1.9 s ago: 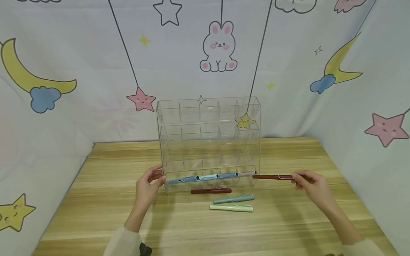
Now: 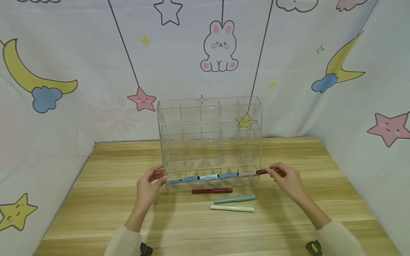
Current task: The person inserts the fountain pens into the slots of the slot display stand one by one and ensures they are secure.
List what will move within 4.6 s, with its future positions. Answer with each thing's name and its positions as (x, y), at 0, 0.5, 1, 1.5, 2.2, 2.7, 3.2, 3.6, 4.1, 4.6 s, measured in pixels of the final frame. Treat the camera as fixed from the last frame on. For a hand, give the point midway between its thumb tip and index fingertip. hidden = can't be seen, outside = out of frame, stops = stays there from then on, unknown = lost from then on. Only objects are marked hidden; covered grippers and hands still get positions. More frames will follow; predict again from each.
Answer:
pale green fountain pen: (233, 208) (233, 208) (233, 208) (233, 208) (233, 209) (234, 203) (226, 179) (214, 162) (198, 157) (191, 157)
right hand: (263, 169) (263, 170) (257, 188) (242, 208) (242, 210) (245, 203) (240, 180) (227, 163) (209, 157) (199, 156)

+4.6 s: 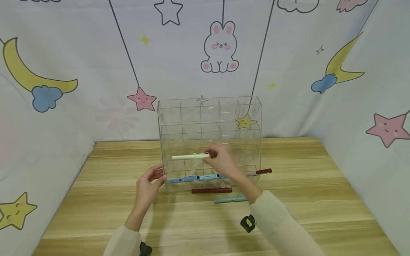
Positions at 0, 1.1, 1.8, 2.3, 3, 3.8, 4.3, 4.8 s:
pale green fountain pen: (192, 156) (182, 157) stops
right hand: (199, 156) (192, 152) (192, 152) (191, 153) (192, 153) (214, 173) (235, 193) (242, 195)

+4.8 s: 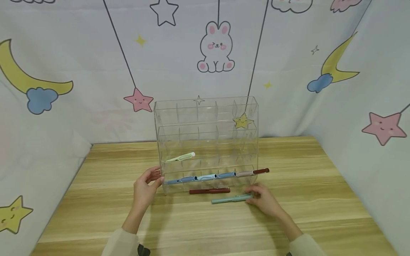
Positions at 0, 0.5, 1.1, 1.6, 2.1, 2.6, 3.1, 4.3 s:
teal fountain pen: (232, 200) (232, 200) (233, 201) (231, 191) (225, 161) (213, 156) (205, 156) (198, 157)
right hand: (240, 195) (240, 197) (241, 200) (243, 191) (238, 164) (223, 158) (213, 154) (209, 151)

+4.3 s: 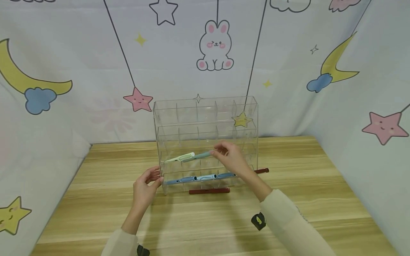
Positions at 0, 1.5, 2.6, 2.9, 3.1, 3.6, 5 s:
dark red fountain pen: (209, 191) (209, 191) (209, 191) (209, 191) (209, 191) (210, 198) (212, 204)
right hand: (208, 150) (209, 152) (218, 193) (218, 192) (218, 192) (217, 195) (221, 201)

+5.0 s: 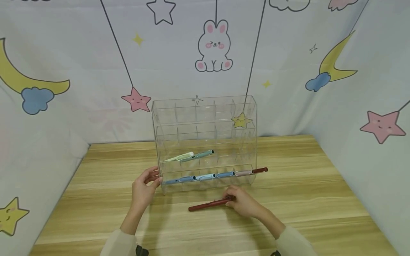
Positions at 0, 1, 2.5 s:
dark red fountain pen: (211, 204) (234, 153) (216, 154)
right hand: (220, 200) (244, 154) (226, 150)

